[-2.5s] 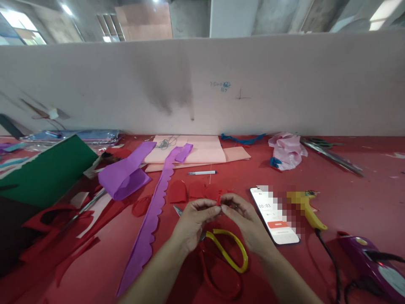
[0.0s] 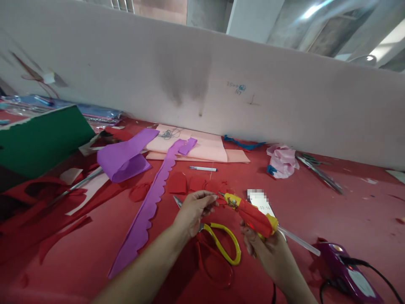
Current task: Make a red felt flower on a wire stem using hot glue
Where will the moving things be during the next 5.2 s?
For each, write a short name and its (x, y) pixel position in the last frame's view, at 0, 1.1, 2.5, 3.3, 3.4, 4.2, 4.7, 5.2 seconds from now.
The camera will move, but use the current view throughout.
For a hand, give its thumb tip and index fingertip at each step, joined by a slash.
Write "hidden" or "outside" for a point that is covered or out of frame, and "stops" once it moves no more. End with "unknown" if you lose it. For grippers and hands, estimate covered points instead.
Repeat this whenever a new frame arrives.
red felt flower on wire stem: (220, 199) (222, 199) (205, 186) (204, 185) (210, 189) (219, 191) stops
yellow and red hot glue gun: (253, 216) (255, 214) hidden (290, 204) stops
red felt petal: (216, 187) (216, 187) (216, 187) (219, 188) (222, 190) (232, 189) stops
left hand: (218, 196)/(216, 200) (218, 198)/(216, 201) (201, 185)/(201, 185) (197, 180)/(197, 180) (207, 185)/(205, 186) (215, 191)/(215, 193) stops

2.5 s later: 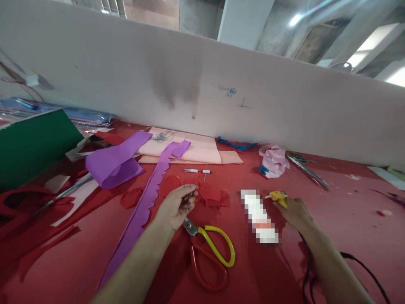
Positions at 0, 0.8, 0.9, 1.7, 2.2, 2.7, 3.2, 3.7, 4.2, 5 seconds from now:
red felt flower on wire stem: (199, 189) (197, 188) (204, 192) (212, 194) (211, 194) (211, 195) (210, 196) (210, 196) (211, 197) (211, 194)
red felt petal: (213, 196) (213, 190) (216, 191) (234, 185) (234, 186) (233, 186) stops
left hand: (195, 188)/(195, 189) (190, 183)/(190, 184) (200, 189)/(199, 190) (208, 194)/(208, 196) (207, 195)/(208, 197) (206, 196)/(207, 197) (203, 199)/(206, 198) (205, 200)/(209, 199) (209, 201)/(210, 193) (207, 196)/(209, 195)

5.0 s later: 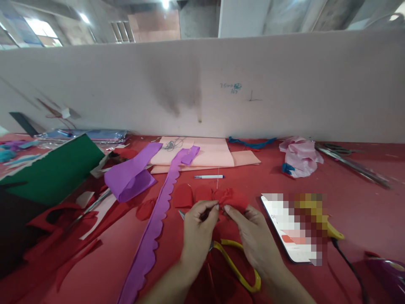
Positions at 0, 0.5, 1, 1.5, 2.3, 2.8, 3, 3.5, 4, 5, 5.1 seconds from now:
red felt flower on wire stem: (221, 204) (221, 204) (217, 199) (218, 198) (218, 197) (216, 197) (215, 199) (214, 198) (220, 198) stops
red felt petal: (236, 203) (233, 203) (227, 199) (227, 193) (223, 195) (224, 193) (224, 195) (224, 196) (225, 195) (229, 196) (229, 196)
left hand: (218, 208)/(221, 206) (216, 211)/(221, 206) (217, 207)/(219, 205) (222, 205)/(221, 204) (222, 205)/(221, 198) (223, 207)/(223, 197) (222, 208)/(222, 196) (221, 208)/(220, 200) (220, 204)/(217, 197) (224, 205)/(224, 199) (224, 205)/(224, 199)
right hand: (227, 205)/(223, 201) (226, 207)/(221, 201) (221, 210)/(218, 201) (221, 211)/(222, 207) (228, 210)/(227, 205) (227, 212)/(223, 206) (226, 213)/(223, 209) (226, 214)/(223, 214) (230, 210)/(228, 206) (231, 205)/(226, 204) (231, 204)/(227, 206)

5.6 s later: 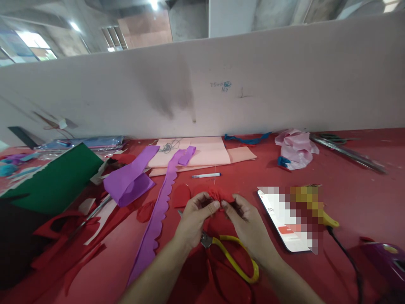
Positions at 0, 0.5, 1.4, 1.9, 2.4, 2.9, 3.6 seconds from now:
red felt petal: (225, 193) (224, 193) (223, 193) (225, 196) (224, 197) (224, 197) (227, 202)
left hand: (219, 202)/(215, 199) (216, 199)/(216, 199) (217, 200)/(216, 200) (219, 205)/(216, 201) (220, 206)/(218, 204) (219, 205)/(215, 204) (221, 210)/(223, 208)
right hand: (225, 202)/(223, 206) (226, 200)/(224, 207) (219, 206)/(216, 199) (221, 206)/(219, 208) (221, 207)/(221, 211) (221, 206)/(219, 209) (235, 206)/(227, 198)

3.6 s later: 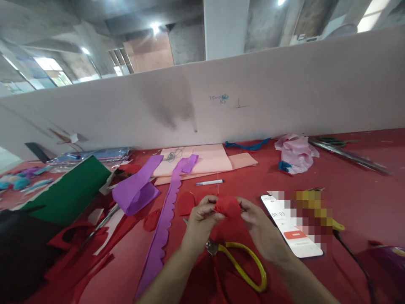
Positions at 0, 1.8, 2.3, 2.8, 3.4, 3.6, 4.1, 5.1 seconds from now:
yellow and red hot glue gun: (316, 205) (323, 196) (303, 217) (257, 223) (259, 218) (259, 219) (307, 196) hidden
red felt petal: (230, 207) (223, 209) (224, 208) (224, 211) (224, 213) (225, 213) (225, 209) (224, 203)
left hand: (225, 215)/(227, 213) (214, 203)/(212, 205) (218, 209)/(215, 200) (217, 208)/(210, 203) (218, 209)/(210, 204) (218, 209)/(210, 205) (217, 209)/(210, 204) (218, 207)/(217, 206)
right hand: (238, 211)/(230, 203) (325, 201)/(334, 195) (289, 228)/(282, 227) (254, 236)/(253, 237) (253, 233)/(253, 233) (254, 233)/(254, 233) (293, 206)/(301, 209) (284, 200)/(282, 192)

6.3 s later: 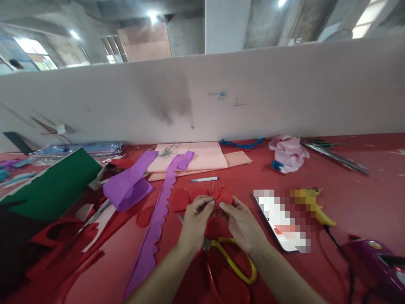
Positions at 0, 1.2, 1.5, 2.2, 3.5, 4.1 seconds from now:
left hand: (217, 203)/(217, 201) (216, 204)/(218, 205) (215, 204)/(218, 206) (213, 208)/(217, 208) (217, 204)/(215, 210) (215, 205)/(213, 201)

